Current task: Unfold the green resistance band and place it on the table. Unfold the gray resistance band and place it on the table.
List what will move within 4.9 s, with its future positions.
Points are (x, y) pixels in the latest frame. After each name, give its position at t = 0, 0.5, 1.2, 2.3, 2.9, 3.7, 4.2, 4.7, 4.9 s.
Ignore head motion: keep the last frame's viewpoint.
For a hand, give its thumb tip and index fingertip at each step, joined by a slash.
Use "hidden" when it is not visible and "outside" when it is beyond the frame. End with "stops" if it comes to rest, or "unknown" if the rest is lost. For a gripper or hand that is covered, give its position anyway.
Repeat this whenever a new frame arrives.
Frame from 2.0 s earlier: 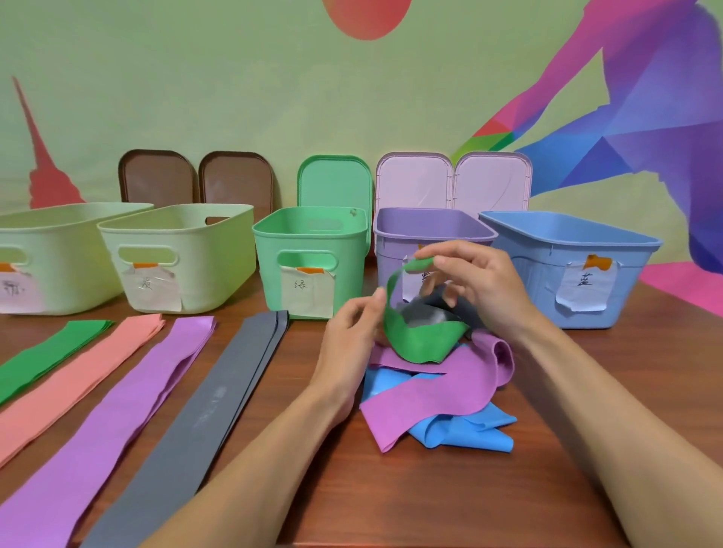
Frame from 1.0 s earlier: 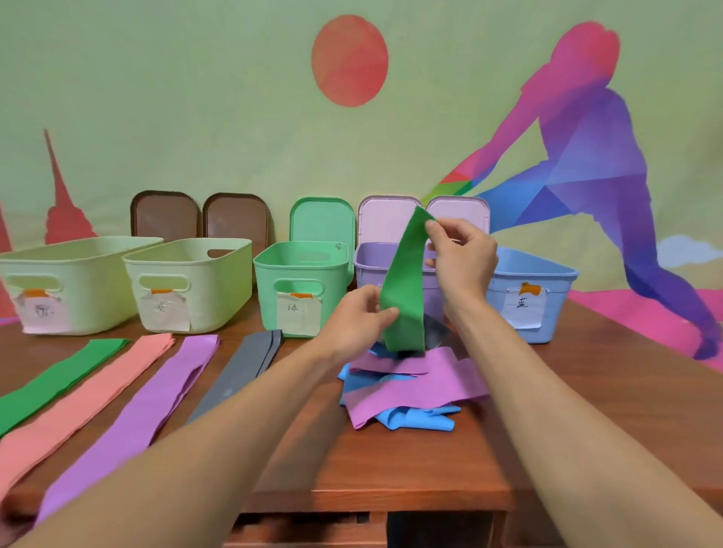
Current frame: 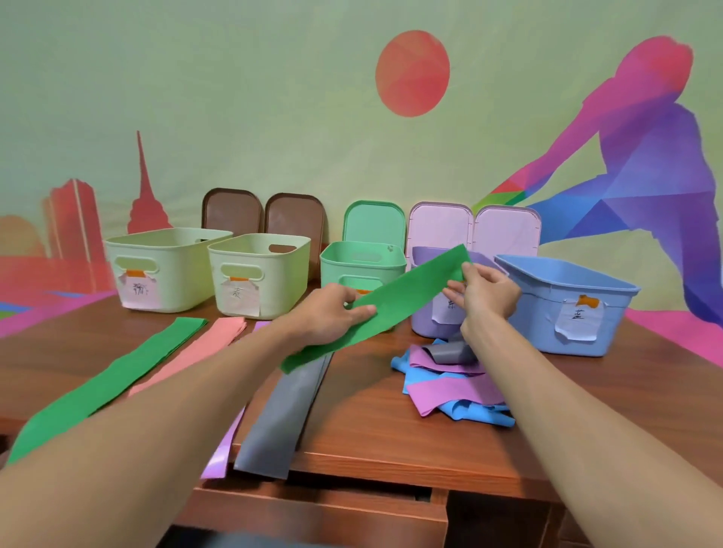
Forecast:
green resistance band: (390, 303) (248, 316) (169, 387) (161, 373) (117, 369) stops
gray resistance band: (450, 351) (450, 351) (450, 351) (450, 351) (450, 351) (451, 352) (446, 336) (437, 334) (433, 329)
left hand: (377, 307)/(360, 327) (191, 331)/(171, 348) (108, 374)/(93, 381) (111, 377)/(93, 353) (332, 346)/(341, 349) (418, 338)/(425, 343) (424, 320)/(418, 346) (405, 319)/(406, 320) (401, 303)/(405, 310)
right hand: (466, 267)/(467, 267) (289, 264)/(293, 264) (185, 303)/(187, 304) (207, 308)/(201, 308) (395, 309)/(391, 312) (437, 334)/(443, 347) (443, 335)/(440, 308) (436, 329)/(437, 317) (429, 321)/(428, 320)

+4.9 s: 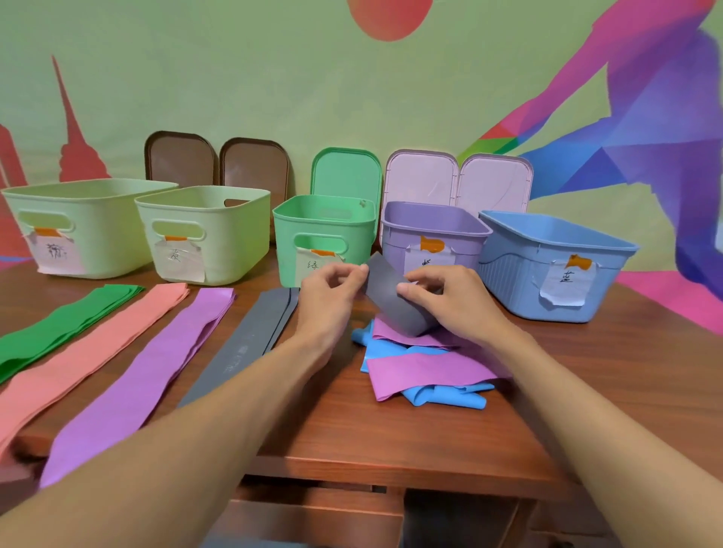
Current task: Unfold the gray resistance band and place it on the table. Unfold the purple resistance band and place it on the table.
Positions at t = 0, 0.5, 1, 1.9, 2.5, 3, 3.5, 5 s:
gray resistance band: (395, 298) (371, 252) (364, 230) (198, 334) (225, 365) (236, 357) (248, 359) (229, 388)
left hand: (365, 266)/(369, 274) (320, 170)/(330, 180) (362, 252)/(374, 262) (203, 323)/(220, 334) (220, 366)/(210, 362) (225, 375)/(212, 368) (232, 374)/(219, 368) (379, 311)/(379, 317)
right hand: (397, 287)/(397, 286) (364, 201)/(367, 201) (376, 118)/(380, 116) (293, 253)/(298, 246) (278, 298)/(282, 297) (283, 298)/(299, 286) (295, 300)/(291, 306) (401, 305)/(397, 309)

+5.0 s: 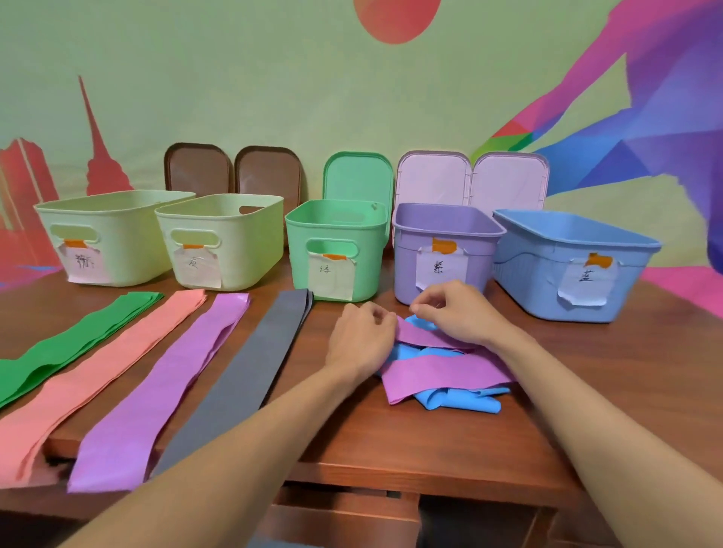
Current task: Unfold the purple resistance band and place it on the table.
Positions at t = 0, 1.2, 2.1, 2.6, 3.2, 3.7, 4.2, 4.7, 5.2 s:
purple resistance band: (420, 336) (441, 302) (455, 231) (361, 236) (148, 323) (124, 372) (144, 378) (155, 380) (179, 353)
left hand: (391, 315)/(391, 321) (399, 307)/(400, 315) (445, 256)/(441, 273) (376, 213)/(376, 240) (197, 307)/(178, 320) (159, 359)/(138, 360) (167, 369)/(155, 361) (172, 375)/(166, 357) (270, 346)/(284, 337)
right hand: (413, 308)/(410, 313) (428, 278)/(428, 273) (483, 163)/(488, 163) (455, 172)/(468, 181) (286, 230)/(294, 220) (229, 285)/(236, 288) (228, 299)/(237, 297) (237, 291)/(247, 288) (332, 298)/(331, 299)

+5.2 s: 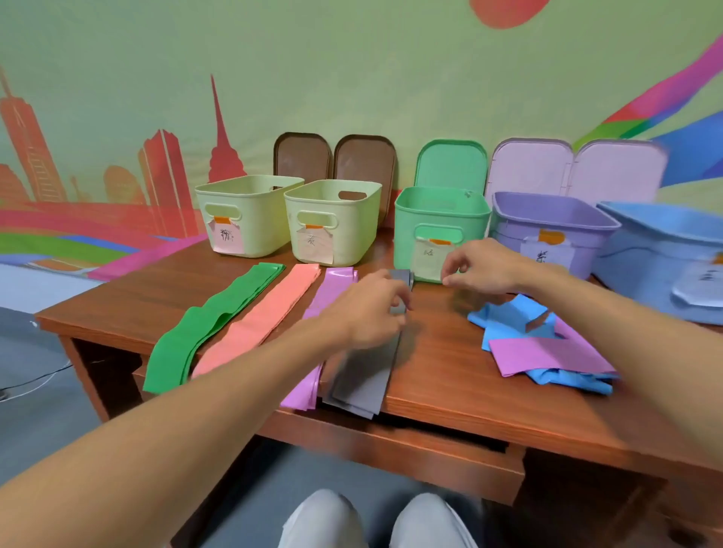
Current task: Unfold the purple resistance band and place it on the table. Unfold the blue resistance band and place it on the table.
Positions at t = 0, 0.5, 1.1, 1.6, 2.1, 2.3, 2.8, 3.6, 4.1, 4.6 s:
purple resistance band: (551, 355) (598, 355) (583, 327) (617, 233) (567, 207) (521, 218) (391, 257) (309, 318) (313, 331) (321, 327)
left hand: (401, 315)/(409, 309) (534, 356)/(514, 343) (520, 291)/(508, 275) (543, 246)/(527, 242) (532, 234)/(538, 236) (497, 229)/(504, 241) (382, 264)/(373, 276) (314, 315)/(306, 318) (313, 325)/(304, 322) (330, 307)/(332, 295)
right hand: (445, 279)/(442, 280) (542, 283)/(538, 288) (525, 301)/(523, 312) (564, 180)/(570, 178) (601, 141)/(606, 137) (571, 162)/(572, 155) (452, 205)/(454, 198) (344, 259)/(350, 261) (348, 272)/(350, 274) (370, 254)/(368, 248)

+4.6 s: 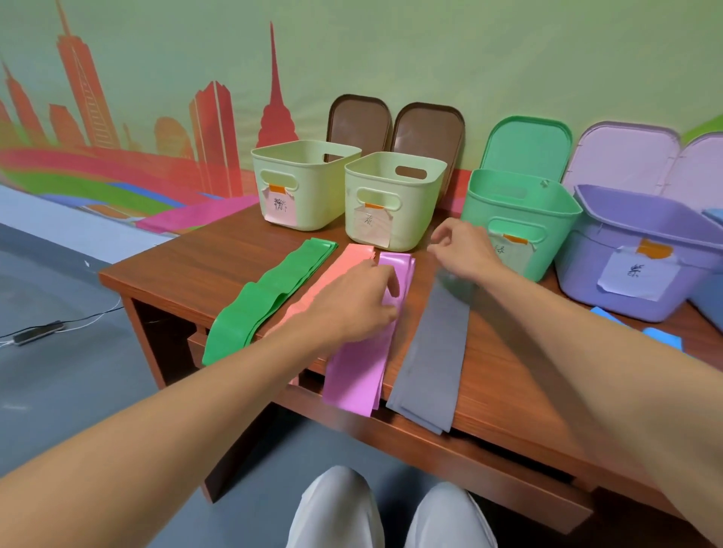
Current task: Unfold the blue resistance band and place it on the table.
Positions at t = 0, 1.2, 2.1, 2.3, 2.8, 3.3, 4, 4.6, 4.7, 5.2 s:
blue resistance band: (607, 315) (592, 341) (617, 296) (619, 304) (615, 282) (580, 329) (527, 376) stops
blue resistance band: (663, 338) (663, 338) (663, 338) (663, 338) (663, 338) (663, 338) (663, 338) (663, 338) (663, 338) (679, 373)
left hand: (394, 303)/(396, 289) (571, 327)/(580, 317) (540, 282)/(558, 289) (553, 302)/(564, 295) (565, 298)/(558, 271) (559, 324)/(563, 327) (525, 372)/(517, 365) (537, 362)/(534, 351) (569, 354)/(568, 353) (633, 353)/(627, 360)
right hand: (434, 245)/(432, 237) (611, 310)/(599, 313) (677, 267)/(679, 268) (666, 266)/(674, 264) (685, 250)/(697, 235) (625, 242)/(632, 234) (523, 295)/(536, 300) (554, 287)/(560, 293) (584, 292)/(581, 298) (702, 323)/(686, 336)

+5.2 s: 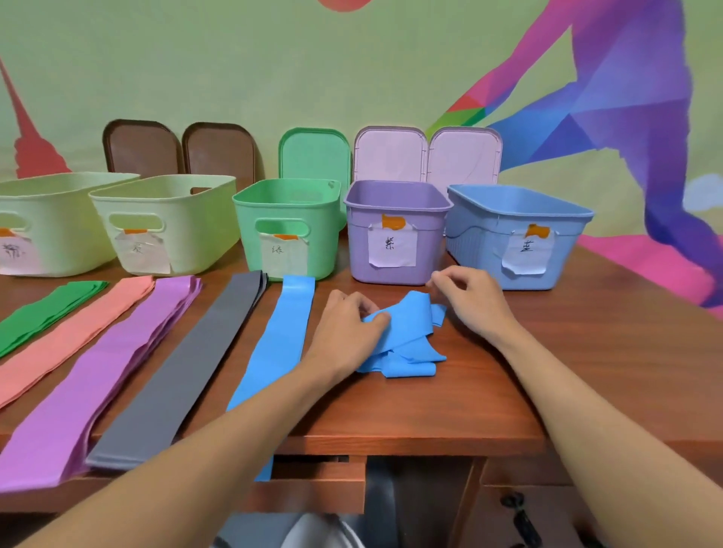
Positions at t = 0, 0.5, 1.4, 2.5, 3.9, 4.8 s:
blue resistance band: (401, 321) (391, 317) (385, 287) (384, 264) (271, 375) (259, 408)
left hand: (383, 315)/(379, 322) (373, 303)/(368, 303) (325, 288)/(333, 298) (337, 266)/(329, 273) (253, 397)/(240, 381) (276, 381)/(270, 361)
right hand: (431, 274)/(427, 289) (423, 305)/(422, 297) (441, 295)/(436, 287) (461, 246)/(463, 232) (300, 288)/(307, 282) (346, 294)/(347, 298)

